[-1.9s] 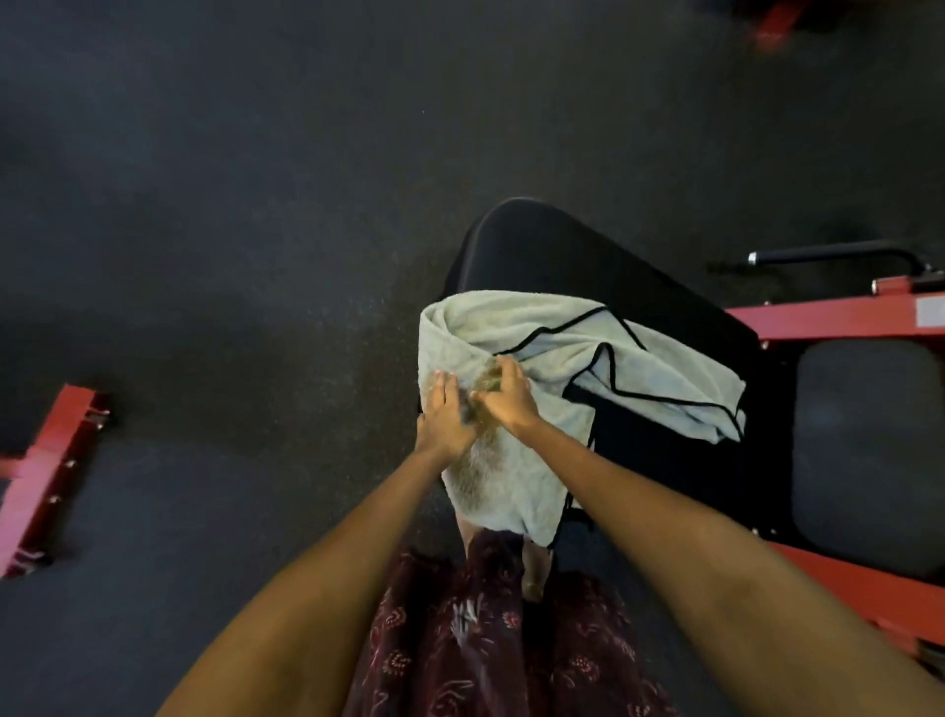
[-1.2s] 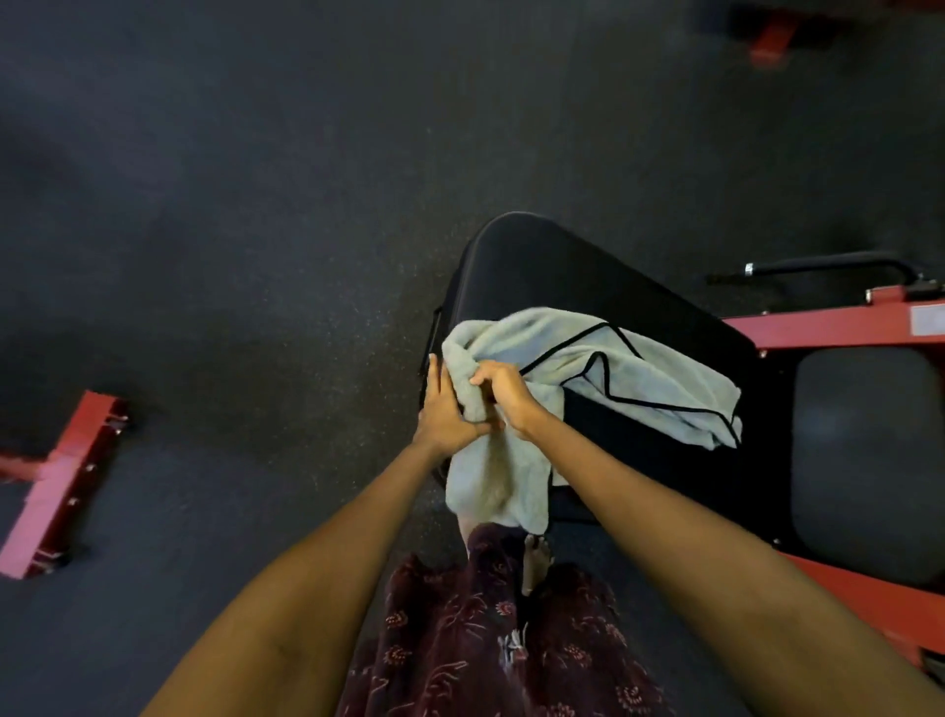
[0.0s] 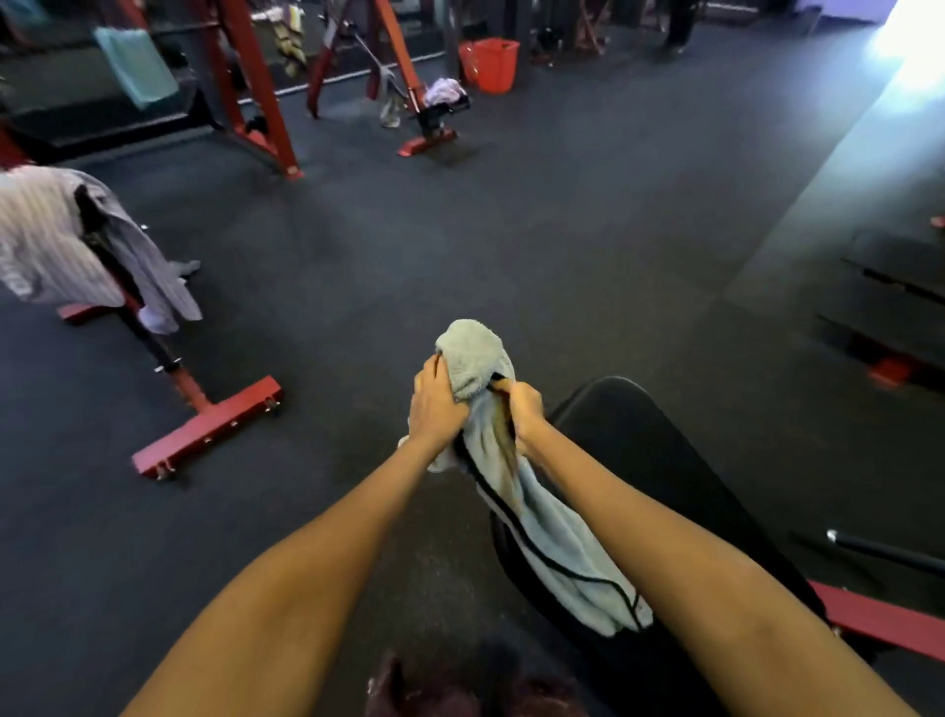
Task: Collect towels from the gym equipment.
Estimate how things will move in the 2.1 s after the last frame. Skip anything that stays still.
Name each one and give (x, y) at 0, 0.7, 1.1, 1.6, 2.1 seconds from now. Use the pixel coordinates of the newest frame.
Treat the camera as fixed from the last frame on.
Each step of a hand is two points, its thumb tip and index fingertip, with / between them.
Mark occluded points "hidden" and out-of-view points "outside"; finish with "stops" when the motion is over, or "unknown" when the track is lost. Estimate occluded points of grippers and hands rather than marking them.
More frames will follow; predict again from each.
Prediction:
pale green towel with black trim: (509, 458) (169, 399) (28, 404) outside outside
left hand: (463, 395)/(447, 355) (138, 425)/(211, 445) (4, 469)/(61, 433) outside outside
right hand: (491, 386)/(490, 396) (165, 330)/(176, 349) (78, 330)/(62, 352) outside outside

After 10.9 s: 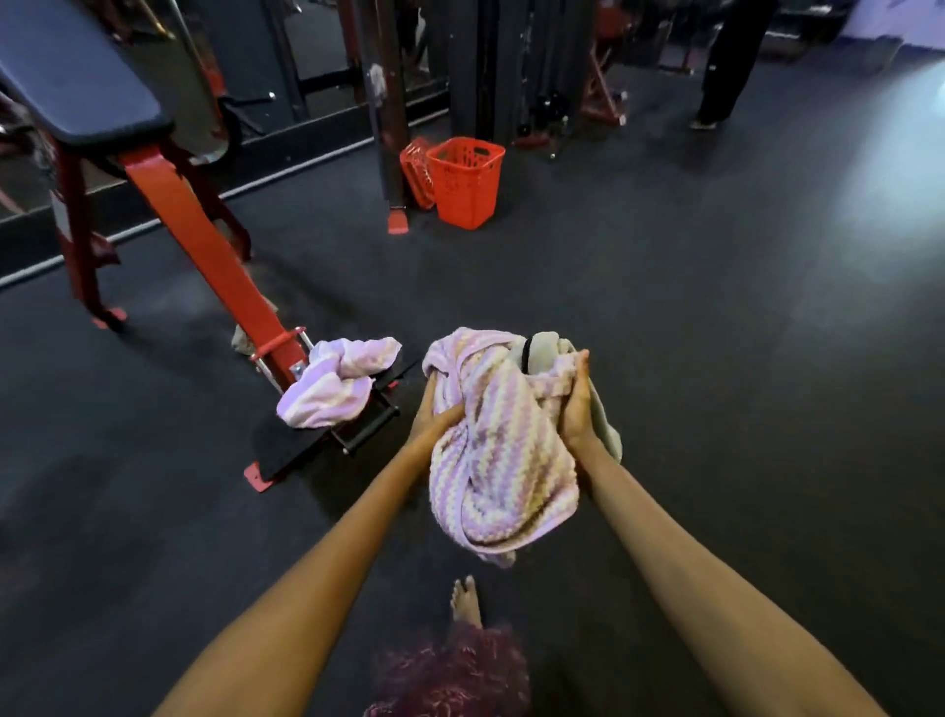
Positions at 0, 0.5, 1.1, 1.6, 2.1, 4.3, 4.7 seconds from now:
pale green towel with black trim: (549, 355) (527, 225) (543, 124) (533, 78) (521, 45) (458, 100) (458, 123)
pink and white zigzag striped towel: (496, 444) (498, 264) (541, 139) (532, 87) (526, 47) (472, 88) (469, 114)
left hand: (482, 398)/(447, 367) (485, 233)/(471, 234) (525, 127)/(495, 134) (510, 90)/(493, 86) (508, 52)/(491, 56) (455, 105)/(445, 113) (454, 123)/(443, 133)
right hand: (572, 354)/(533, 362) (543, 228)/(531, 228) (551, 130)/(549, 122) (541, 79)/(537, 73) (528, 50)/(527, 42) (465, 100)/(463, 94) (462, 119)/(461, 127)

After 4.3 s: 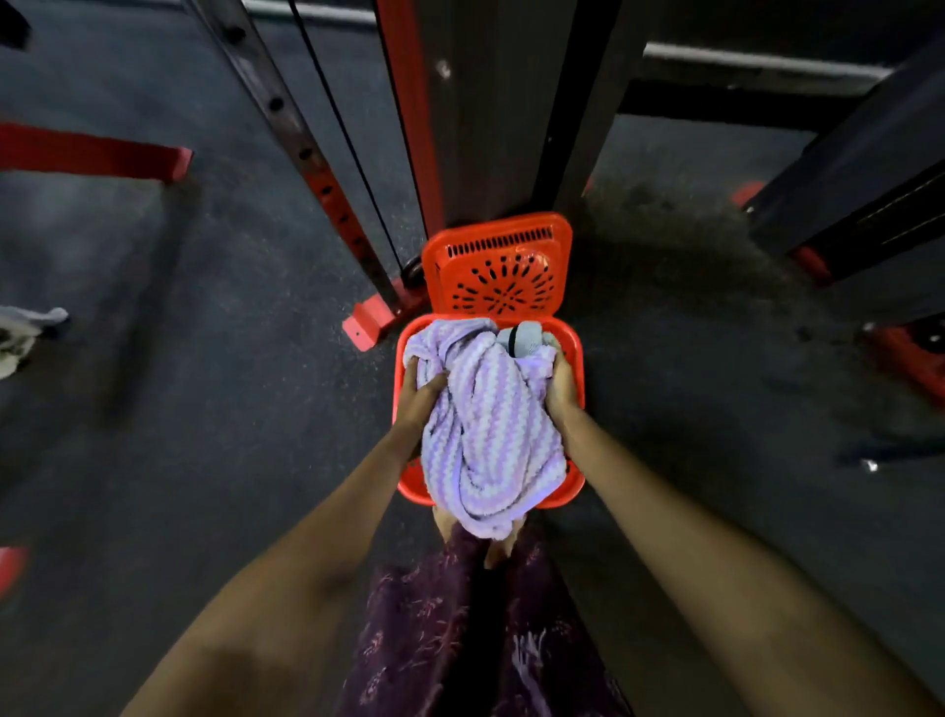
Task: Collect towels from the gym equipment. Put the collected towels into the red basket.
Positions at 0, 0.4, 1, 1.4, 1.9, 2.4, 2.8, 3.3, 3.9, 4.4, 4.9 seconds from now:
pale green towel with black trim: (524, 339) (524, 350) (508, 373) (508, 373) hidden hidden hidden hidden hidden hidden hidden
pink and white zigzag striped towel: (484, 426) (489, 413) (481, 415) (414, 460) (414, 460) hidden hidden hidden hidden hidden hidden
left hand: (444, 374)/(414, 354) (459, 369)/(426, 353) (480, 401)/(448, 384) (408, 278)/(396, 261) outside outside outside unknown
right hand: (540, 361)/(535, 352) (538, 353)/(524, 361) (521, 359)/(523, 367) (439, 263)/(460, 260) outside outside unknown

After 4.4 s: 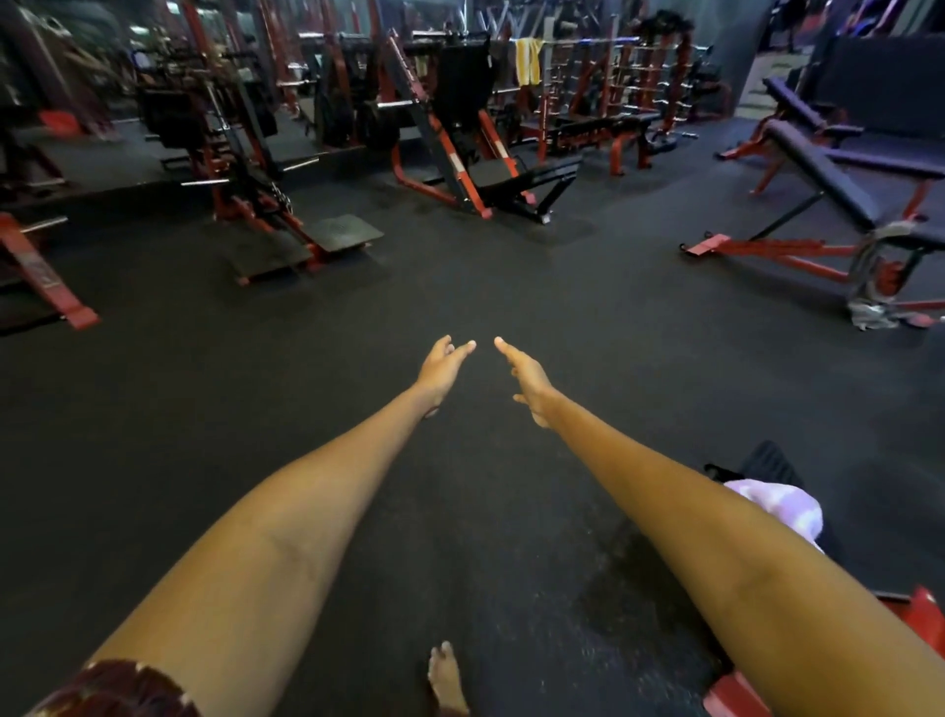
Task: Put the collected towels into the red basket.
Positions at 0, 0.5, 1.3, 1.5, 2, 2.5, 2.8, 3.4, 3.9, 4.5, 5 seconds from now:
left hand: (474, 342)/(448, 335) (494, 240)/(479, 243) (560, 177)/(548, 182) (566, 170)/(556, 175) (598, 151)/(591, 156) (658, 136)/(652, 140) (707, 137)/(704, 141) (803, 139)/(802, 142) (858, 144)/(856, 147) (906, 157)/(905, 164) (917, 179)/(915, 186)
right hand: (492, 341)/(498, 350) (512, 235)/(517, 251) (571, 171)/(572, 185) (578, 164)/(580, 177) (609, 148)/(611, 160) (672, 135)/(673, 147) (719, 140)/(721, 151) (805, 138)/(807, 149) (870, 141)/(869, 151) (916, 155)/(913, 164) (927, 180)/(921, 189)

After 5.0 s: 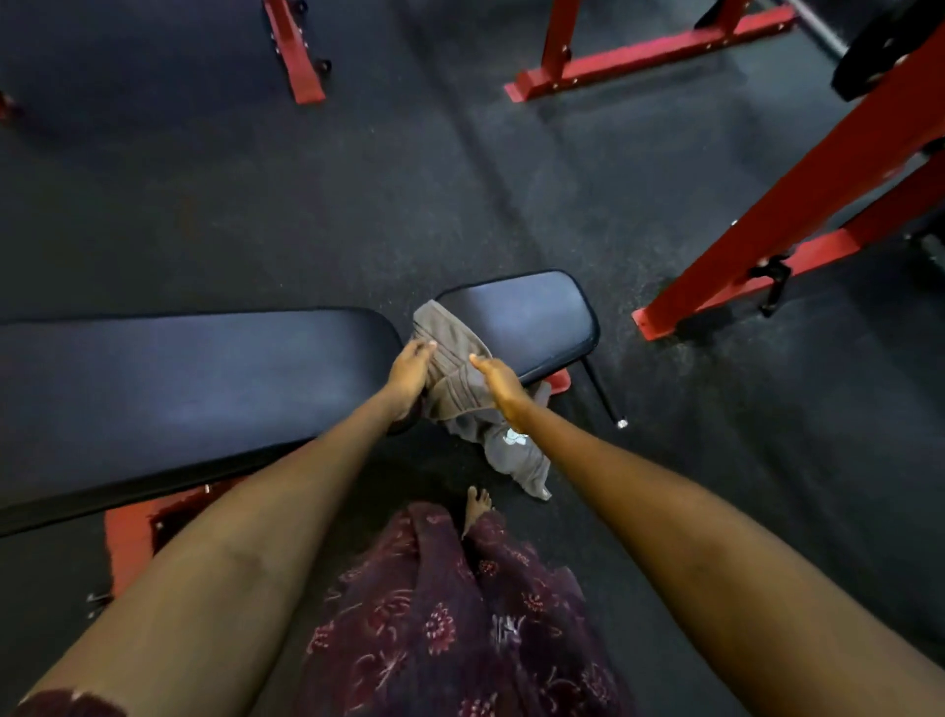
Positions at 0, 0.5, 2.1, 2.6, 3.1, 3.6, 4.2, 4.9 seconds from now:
grey-brown towel: (465, 387) (455, 387) (464, 336) (463, 319) (469, 321) (482, 298) (494, 271) (611, 291)
left hand: (434, 347)/(436, 348) (437, 335)/(436, 338) (445, 212)/(457, 229) (474, 249)/(475, 316) (472, 231)/(489, 247) (471, 223)/(477, 223) (451, 247)/(450, 274) (629, 248)/(636, 285)
right hand: (470, 359)/(470, 367) (460, 341)/(457, 350) (464, 329)/(468, 331) (479, 201)/(474, 228) (495, 248)/(481, 265) (563, 231)/(525, 241) (543, 223)/(536, 204) (687, 275)/(692, 266)

